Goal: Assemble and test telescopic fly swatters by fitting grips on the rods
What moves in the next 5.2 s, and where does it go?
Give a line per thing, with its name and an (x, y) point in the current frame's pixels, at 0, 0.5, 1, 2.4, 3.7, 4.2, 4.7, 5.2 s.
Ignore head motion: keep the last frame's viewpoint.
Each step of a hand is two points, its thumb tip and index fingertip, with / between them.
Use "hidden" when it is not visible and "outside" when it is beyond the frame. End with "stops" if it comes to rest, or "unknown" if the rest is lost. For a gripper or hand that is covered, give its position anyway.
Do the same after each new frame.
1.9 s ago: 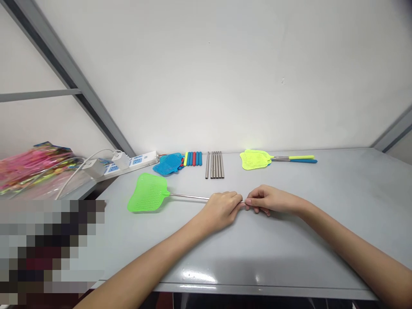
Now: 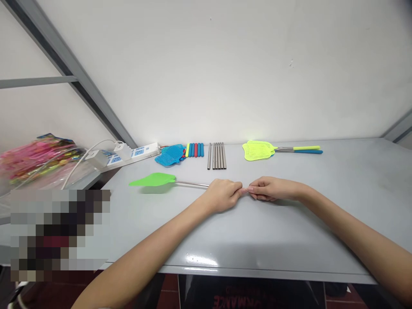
green telescopic fly swatter: (202, 185) (203, 176) (199, 174) (194, 178) (198, 186) stops
left hand: (246, 190)/(236, 196) (244, 185)/(233, 191) (241, 183)/(228, 189) (238, 186)/(225, 191) (240, 190)/(230, 196) (239, 190)/(235, 195) stops
right hand: (249, 191)/(263, 199) (250, 186)/(260, 195) (251, 186)/(263, 194) (251, 188)/(258, 199) stops

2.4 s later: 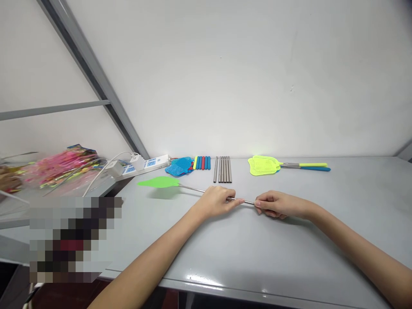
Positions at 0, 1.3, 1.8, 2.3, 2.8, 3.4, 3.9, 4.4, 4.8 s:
green telescopic fly swatter: (201, 191) (204, 199) (206, 198) (207, 199) (207, 200) stops
left hand: (244, 201)/(231, 205) (245, 204)/(235, 211) (245, 205)/(241, 210) (245, 205)/(242, 210) (246, 206)/(243, 210) (246, 206)/(244, 210) (246, 207)/(245, 211) (247, 208)/(245, 212) (248, 210)/(244, 214)

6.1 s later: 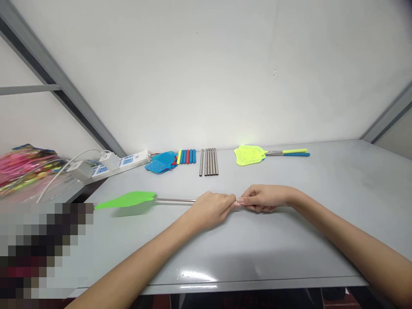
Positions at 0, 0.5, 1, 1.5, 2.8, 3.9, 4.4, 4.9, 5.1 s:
green telescopic fly swatter: (190, 201) (186, 194) (187, 190) (186, 189) (191, 189) (191, 177) (189, 176) (185, 175) (182, 175)
left hand: (236, 204)/(228, 208) (234, 198)/(223, 203) (232, 196)/(222, 200) (229, 195)/(219, 198) (238, 200)/(226, 202) (234, 190)/(220, 190) (231, 188)/(217, 189) (228, 188)/(213, 188) (226, 188)/(211, 189)
right hand: (238, 203)/(257, 207) (242, 198)/(260, 201) (245, 198)/(261, 200) (248, 196)/(256, 206) (236, 197)/(249, 207) (239, 190)/(250, 198) stops

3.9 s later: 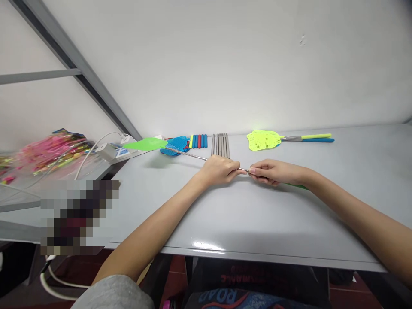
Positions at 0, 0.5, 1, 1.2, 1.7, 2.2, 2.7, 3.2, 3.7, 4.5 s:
green telescopic fly swatter: (202, 158) (201, 157) (196, 156) (193, 156) (195, 161) (199, 170) (202, 171) (203, 172) (202, 174) (202, 178)
left hand: (245, 172)/(230, 173) (242, 171)/(227, 171) (238, 170)/(224, 170) (236, 170)/(222, 170) (238, 174)/(223, 175) (236, 179)/(244, 178) (241, 180)/(248, 173) (236, 182)/(248, 173) (239, 184)/(251, 176) (247, 184)/(250, 183)
right hand: (251, 171)/(261, 180) (252, 172)/(263, 180) (251, 171)/(264, 179) (251, 171)/(263, 180) (253, 175)/(261, 185) (249, 178)/(259, 189) (248, 178)/(257, 189) (248, 179)/(257, 189) stops

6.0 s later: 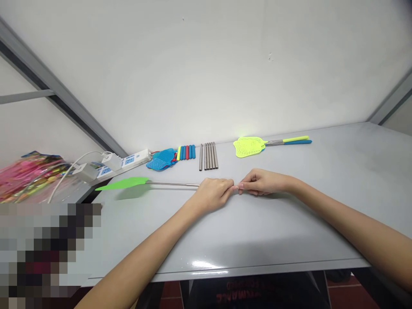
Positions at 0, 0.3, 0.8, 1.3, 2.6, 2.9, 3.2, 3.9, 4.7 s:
green telescopic fly swatter: (190, 185) (188, 180) (186, 177) (183, 176) (186, 185) (186, 186) (185, 186) (190, 182) (191, 179)
left hand: (235, 188)/(228, 193) (235, 184)/(226, 189) (230, 181)/(220, 186) (225, 180)/(216, 184) (232, 189)/(224, 191) (232, 188)/(225, 192) (232, 189)/(225, 193) (233, 191)/(226, 194) (237, 188)/(228, 190)
right hand: (239, 187)/(243, 198) (241, 184)/(258, 190) (244, 182)/(263, 185) (246, 181)/(259, 188) (244, 186)/(250, 196) (243, 185)/(252, 196) (244, 186)/(255, 195) (244, 192)/(249, 204) (238, 187)/(251, 194)

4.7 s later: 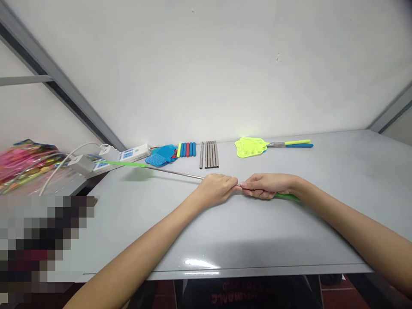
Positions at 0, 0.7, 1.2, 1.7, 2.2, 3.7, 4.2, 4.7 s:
green telescopic fly swatter: (192, 176) (189, 171) (184, 170) (181, 172) (177, 171) (182, 173) (178, 172) (176, 173)
left hand: (239, 188)/(229, 189) (236, 184)/(223, 185) (231, 182)/(218, 184) (226, 181)/(213, 184) (220, 181)/(206, 184) (242, 188)/(228, 189) (234, 185)/(220, 187) (230, 184)/(217, 187)

